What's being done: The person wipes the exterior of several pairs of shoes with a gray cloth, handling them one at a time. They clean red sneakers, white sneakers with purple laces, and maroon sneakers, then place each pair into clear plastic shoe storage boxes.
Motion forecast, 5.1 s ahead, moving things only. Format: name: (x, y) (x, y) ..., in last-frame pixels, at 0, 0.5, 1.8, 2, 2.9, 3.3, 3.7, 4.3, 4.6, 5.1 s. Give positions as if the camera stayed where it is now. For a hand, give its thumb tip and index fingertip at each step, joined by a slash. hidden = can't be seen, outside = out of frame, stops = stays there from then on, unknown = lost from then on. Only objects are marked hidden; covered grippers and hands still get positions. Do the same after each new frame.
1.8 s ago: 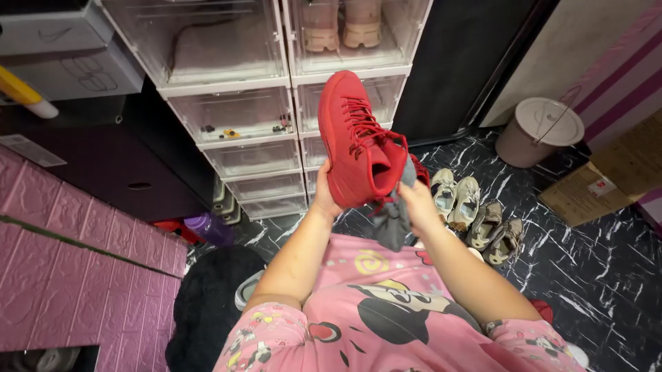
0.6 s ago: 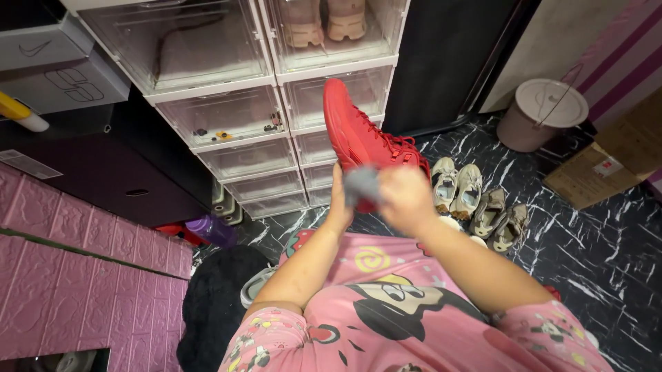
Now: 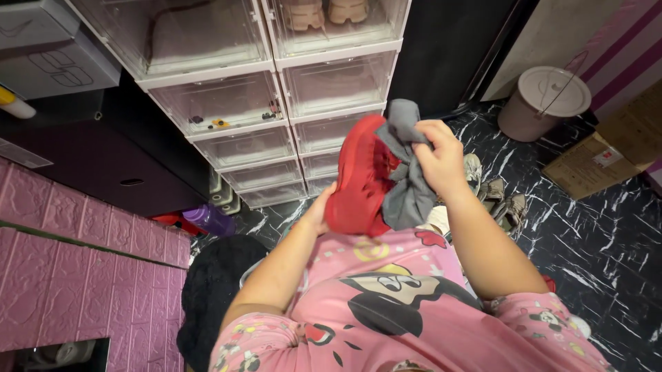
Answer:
red high-top sneaker: (360, 178) (364, 224) (368, 186) (376, 183) (379, 160) (379, 166) (381, 162) (427, 167) (405, 146) (327, 104)
gray cloth: (405, 170) (393, 188) (388, 231) (406, 167) (412, 181) (410, 191) (415, 188) (481, 186) (456, 157) (348, 99)
clear plastic shoe box door: (337, 85) (337, 85) (337, 85) (337, 85) (337, 85) (337, 85) (342, 86) (324, 119) (284, 135) (284, 135)
left hand: (335, 181)/(359, 185) (343, 214)/(370, 218) (343, 189)/(368, 186) (351, 187)/(377, 185) (359, 170)/(363, 157) (350, 102)/(340, 66) (348, 93)/(345, 64) (350, 143)/(336, 119) (341, 159)/(336, 151) (337, 196)/(332, 181)
right hand: (419, 145)/(415, 133) (398, 177)/(392, 167) (400, 183)/(392, 179) (408, 172)/(404, 163) (393, 210)/(407, 202) (395, 219)/(406, 209) (401, 219)/(413, 208) (457, 223)/(486, 217) (440, 199)/(460, 185) (345, 133)/(348, 118)

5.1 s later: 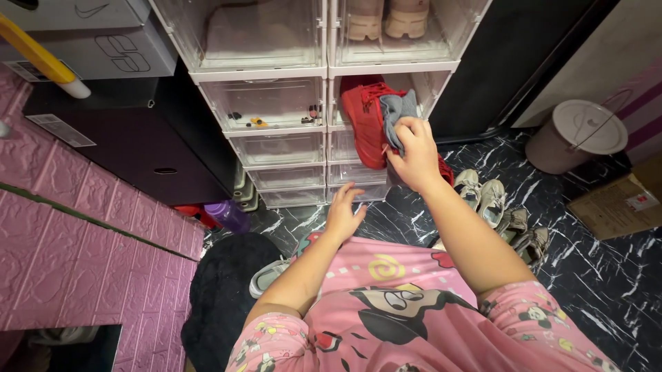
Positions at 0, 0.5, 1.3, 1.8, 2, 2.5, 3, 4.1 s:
red high-top sneaker: (367, 116) (356, 117) (368, 96) (354, 90) (354, 90) (384, 101) stops
red high-top sneaker: (573, 334) (573, 334) (573, 334) (573, 334) (573, 334) (573, 334) (573, 334) (578, 362)
gray cloth: (397, 116) (378, 93) (386, 154) (375, 146) (374, 150) (386, 147) (461, 204) (477, 299)
left hand: (364, 208)/(361, 193) (361, 184)/(356, 174) (370, 127)/(351, 106) (376, 116)/(364, 96) (381, 112)/(369, 92) (394, 111)/(377, 93) (461, 220)/(465, 197) (497, 286)/(495, 274)
right hand: (388, 148)/(395, 133) (376, 121)/(381, 101) (376, 131)/(380, 125) (370, 103)/(369, 89) (372, 105)/(368, 92) (404, 136)/(407, 122) (483, 219)/(482, 204) (520, 363)/(536, 369)

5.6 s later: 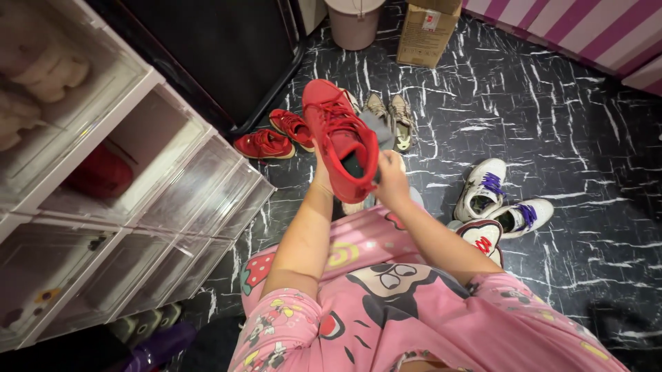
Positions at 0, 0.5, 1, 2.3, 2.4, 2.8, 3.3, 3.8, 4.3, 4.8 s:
red high-top sneaker: (339, 139) (320, 129) hidden hidden hidden hidden (330, 157) (338, 169) (333, 159) (338, 178)
gray cloth: (376, 132) (369, 159) (363, 145) (328, 124) (338, 122) (344, 123) (352, 107) (331, 106) (364, 124) (331, 151)
left hand: (312, 122)/(341, 109) (296, 128)/(336, 118) unknown
right hand: (369, 183)/(374, 149) (373, 152)/(364, 124) (370, 153)/(359, 129) (353, 147)/(338, 130) (353, 145)/(336, 128) (359, 141)/(341, 121) (365, 123)/(349, 102) (357, 124)/(335, 110) (374, 133)/(353, 118) (353, 158)/(330, 156)

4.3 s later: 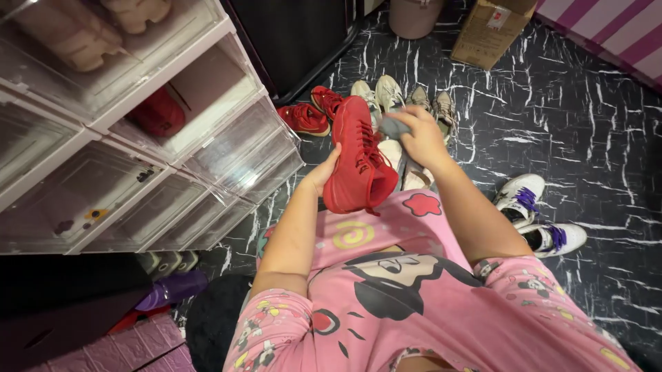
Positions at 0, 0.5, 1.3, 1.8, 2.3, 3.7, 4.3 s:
red high-top sneaker: (357, 160) (358, 177) (355, 208) (359, 186) (337, 97) (182, 190) (157, 210)
gray cloth: (394, 129) (355, 150) (351, 164) (376, 133) (372, 107) (209, 167) (235, 206)
left hand: (338, 141)/(363, 150) (344, 152)/(362, 160) (347, 179)/(359, 183) (349, 166)/(349, 169) (351, 118)/(361, 108) (175, 201)/(164, 197) (131, 237)/(157, 202)
right hand: (402, 140)/(384, 120) (375, 161)/(353, 154) (370, 172)/(351, 175) (384, 137)/(367, 124) (360, 158)/(355, 132) (226, 181)/(197, 154) (238, 202)/(219, 186)

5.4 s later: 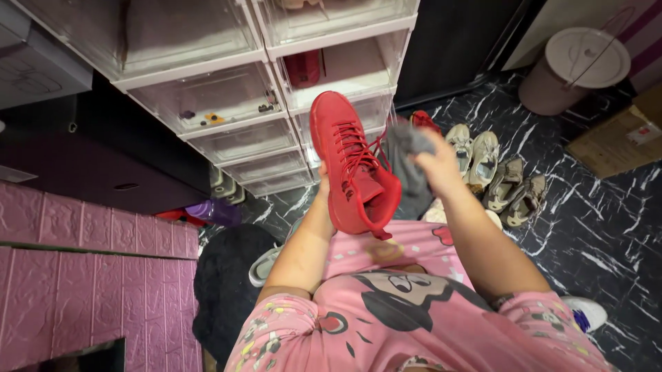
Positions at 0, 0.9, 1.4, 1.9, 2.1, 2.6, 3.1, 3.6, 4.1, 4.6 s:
red high-top sneaker: (352, 165) (355, 183) (363, 109) (359, 60) (353, 65) (350, 54) (350, 54) (352, 40) (346, 58) (346, 58)
gray cloth: (410, 167) (356, 106) (387, 180) (364, 103) (366, 85) (372, 96) (358, 97) (364, 84) (392, 184) (345, 80)
clear plastic shoe box door: (357, 124) (357, 124) (357, 124) (357, 124) (357, 124) (357, 124) (357, 124) (357, 124) (357, 124) (335, 58)
left hand: (322, 163)/(352, 138) (324, 159)/(362, 142) (325, 106)/(366, 93) (318, 126)/(366, 122) (332, 127)/(344, 117) (360, 108)/(361, 72) (358, 110)/(356, 77) (359, 94)/(352, 57) (359, 176)/(354, 153) (336, 97)/(321, 55)
right hand: (409, 167)/(398, 143) (384, 142)/(362, 121) (372, 195)/(380, 155) (368, 112)/(361, 78) (368, 97)/(362, 63) (365, 107)/(375, 70) (362, 109)/(356, 69) (365, 82)/(362, 47) (384, 176)/(373, 150) (350, 95)/(348, 40)

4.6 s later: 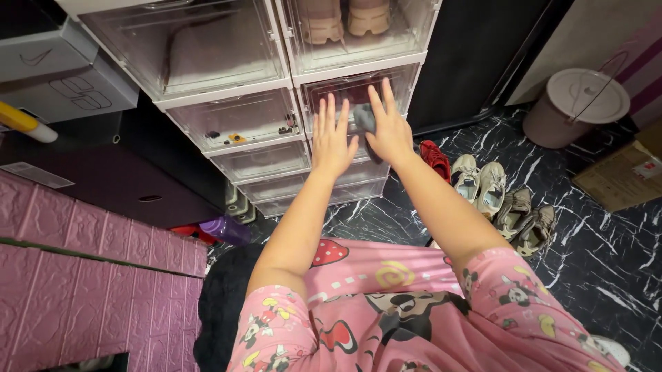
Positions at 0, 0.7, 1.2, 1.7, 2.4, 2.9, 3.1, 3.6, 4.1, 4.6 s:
gray cloth: (366, 124) (428, 226) (506, 349) outside outside (551, 369) (516, 334) (452, 290) (400, 233) (418, 195)
white sneaker with purple laces: (610, 350) (610, 350) (610, 350) (610, 350) outside outside (605, 261) (441, 219) (408, 220) (424, 241)
clear plastic shoe box door: (358, 101) (339, 119) stops
left hand: (356, 138)/(344, 100) (381, 223)/(374, 200) (374, 251)/(370, 248) (377, 272)/(372, 270) (366, 272)/(362, 268) (381, 267)/(379, 262) (398, 265)/(399, 261) (410, 223)/(420, 218) (395, 239)/(397, 222) (400, 246)/(402, 229)
right hand: (370, 137)/(371, 88) (446, 205)/(465, 195) (517, 339)/(532, 342) (464, 366)/(476, 351) outside (579, 371)/outside (531, 331)/(550, 318) (459, 282)/(460, 256) (400, 251)/(396, 224) (423, 206)/(417, 188)

